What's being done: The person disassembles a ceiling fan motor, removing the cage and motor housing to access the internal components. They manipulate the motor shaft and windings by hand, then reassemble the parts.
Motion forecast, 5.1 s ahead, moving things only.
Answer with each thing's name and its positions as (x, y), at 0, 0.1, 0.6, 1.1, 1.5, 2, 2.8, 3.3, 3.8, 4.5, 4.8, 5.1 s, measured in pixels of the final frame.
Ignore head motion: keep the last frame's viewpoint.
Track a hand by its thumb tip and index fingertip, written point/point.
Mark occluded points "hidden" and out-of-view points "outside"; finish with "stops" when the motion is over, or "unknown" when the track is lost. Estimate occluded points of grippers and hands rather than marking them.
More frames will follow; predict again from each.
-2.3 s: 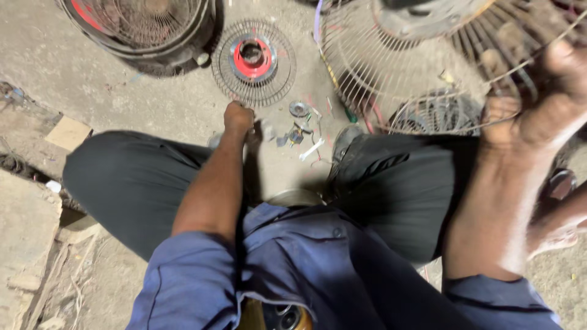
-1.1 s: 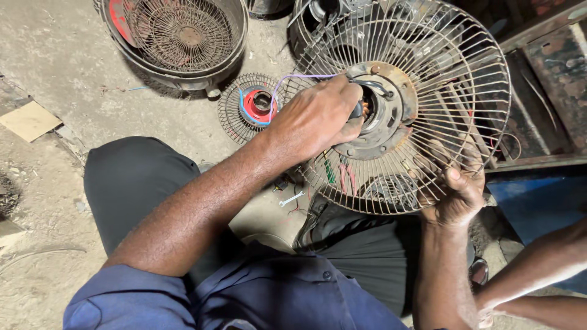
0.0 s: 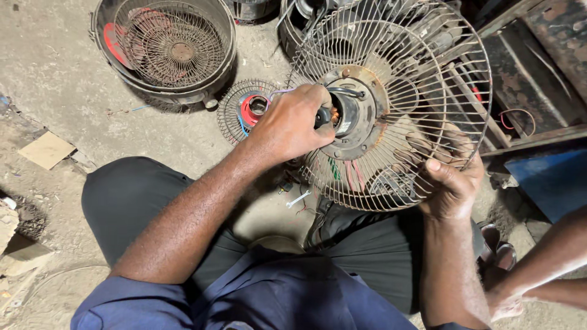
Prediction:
wire fan cage with motor: (376, 108) (374, 109) (373, 115) (371, 116) (371, 116) (369, 115) (367, 115) (368, 114) (367, 115) (371, 109) (380, 99) (382, 94)
small black motor cap: (322, 116) (320, 116) (317, 118) (312, 115) (311, 115) (311, 115) (309, 114) (311, 114) (309, 117) (299, 90) (290, 83) hidden
left hand: (330, 127)/(322, 105) (328, 128)/(321, 106) (324, 128)/(319, 110) (323, 123)/(314, 110) (323, 123)/(312, 107) (322, 121)/(316, 107) (319, 123)/(317, 108) (321, 124)/(320, 108) (317, 127)/(319, 109) (313, 102)/(319, 80) (316, 79)/(310, 89) (336, 101)/(338, 78)
right hand: (431, 165)/(444, 120) (430, 164)/(445, 119) (423, 165)/(441, 124) (422, 164)/(439, 123) (421, 165)/(440, 125) (420, 164)/(439, 123) (417, 161)/(435, 124) (418, 161)/(437, 125) (416, 163)/(435, 127) (437, 162)/(452, 120) (459, 165)/(473, 130) (464, 162)/(474, 122)

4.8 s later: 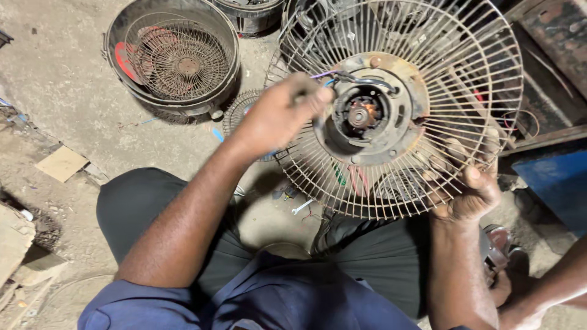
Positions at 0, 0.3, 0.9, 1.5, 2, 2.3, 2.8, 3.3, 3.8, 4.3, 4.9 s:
wire fan cage with motor: (387, 106) (388, 102) (379, 101) (383, 101) (376, 105) (377, 103) (366, 94) (363, 100) (363, 110) (373, 125) (375, 126)
small black motor cap: (301, 95) hidden hidden hidden hidden hidden hidden hidden (319, 138) hidden hidden
left hand: (326, 90)/(319, 100) (346, 110)/(347, 88) (334, 102)/(336, 54) (346, 117)/(355, 77) (369, 161)/(367, 80) (382, 168)/(367, 88) (358, 144)/(374, 105) (360, 148)/(338, 67) (361, 152)/(343, 80) (340, 130)/(338, 90) (327, 127)/(327, 103)
right hand: (469, 168)/(480, 133) (473, 165)/(481, 125) (462, 166)/(478, 126) (465, 164)/(477, 131) (472, 163)/(474, 129) (464, 160)/(452, 106) (440, 135)/(420, 105) (470, 116)/(422, 90) (392, 104)/(359, 92) (396, 126)/(363, 108) (397, 119)/(362, 101)

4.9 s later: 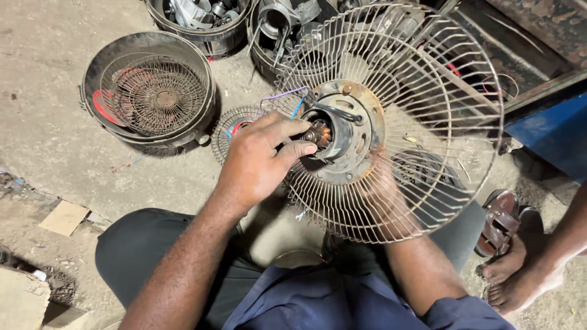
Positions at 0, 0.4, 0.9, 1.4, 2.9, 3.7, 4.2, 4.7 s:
wire fan cage with motor: (362, 130) (348, 134) (344, 135) (346, 135) (351, 134) (355, 130) (353, 131) (349, 139)
small black motor cap: hidden hidden (285, 120) (298, 133) (306, 121) stops
left hand: (312, 149)/(308, 124) (308, 138)/(301, 113) (293, 126)/(288, 95) (301, 130)/(299, 119) (308, 134)/(303, 112) (299, 135)/(299, 111) (301, 131)/(295, 116) (299, 133)/(291, 123)
right hand: (383, 121)/(344, 107) (375, 126)/(339, 114) (364, 122)/(324, 113) (358, 117)/(316, 110) (354, 115)/(325, 104) (355, 132)/(344, 115) (357, 120)/(332, 109) (348, 135)/(329, 128)

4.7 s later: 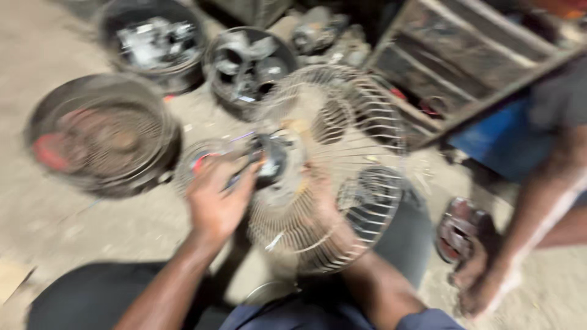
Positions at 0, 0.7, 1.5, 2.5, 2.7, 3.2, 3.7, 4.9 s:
wire fan cage with motor: (307, 168) (312, 159) (307, 166) (287, 168) (277, 163) (291, 175) (293, 182) (294, 181)
small black motor cap: (257, 154) (259, 152) (256, 169) (235, 164) (222, 163) (236, 159) (242, 164) (252, 175)
left hand: (252, 169)/(244, 161) (259, 170)/(254, 151) (295, 192)/(253, 137) (268, 167)/(235, 143) (257, 162)/(225, 140) (266, 165)/(237, 140) (269, 170)/(241, 145) (267, 168)/(257, 163)
right hand: (305, 165)/(287, 159) (302, 169)/(302, 146) (316, 157)/(285, 140) (294, 156)/(290, 145) (299, 160)/(294, 149) (306, 164)/(297, 153) (296, 167)/(293, 155) (322, 166)/(301, 161)

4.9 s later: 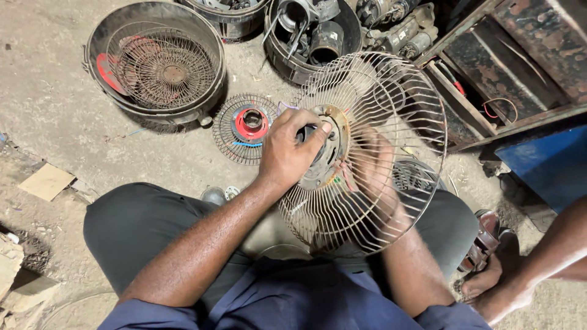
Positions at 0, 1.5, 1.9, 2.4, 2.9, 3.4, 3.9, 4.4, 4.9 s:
wire fan cage with motor: (344, 149) (298, 180) (301, 188) (293, 189) (290, 189) (289, 190) (288, 189) (285, 190) (280, 190)
left hand: (327, 128)/(317, 122) (289, 166)/(282, 158) (290, 177)/(283, 174) (275, 175)/(273, 174) (285, 180)/(271, 178) (277, 180)/(269, 174) (276, 181)/(267, 177) (267, 177)/(262, 173) (264, 178)/(258, 173)
right hand: (373, 142)/(351, 132) (325, 148)/(335, 152) (321, 162)/(330, 157) (308, 167)/(299, 172) (282, 176)/(273, 179) (277, 178)/(269, 180) (274, 187)/(271, 182) (272, 192)/(269, 182) (267, 191)/(264, 184)

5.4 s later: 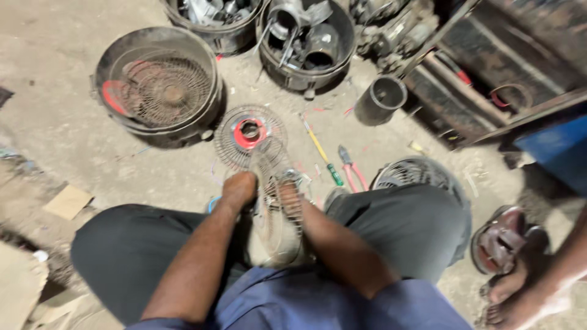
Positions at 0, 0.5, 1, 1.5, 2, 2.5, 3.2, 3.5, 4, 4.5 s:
wire fan cage with motor: (273, 197) (277, 199) (276, 199) (275, 201) (276, 200) (274, 198) (277, 198) (275, 198) (259, 206) (250, 177)
left hand: (253, 186)/(252, 184) (251, 189)/(251, 188) (254, 184)/(252, 185) (255, 188)/(253, 189) (252, 192)/(251, 191) (254, 186)/(253, 187) (257, 194)/(257, 194) (263, 186)/(251, 195) (246, 175)/(249, 189) (234, 152)/(234, 151)
right hand: (252, 196)/(251, 191) (255, 195)/(254, 192) (255, 194)/(254, 192) (253, 195)/(251, 193) (252, 192)/(251, 192) (250, 189)/(248, 190) (260, 189)/(258, 190) (260, 190)/(258, 192) (255, 196)/(256, 202) (253, 170)/(256, 185)

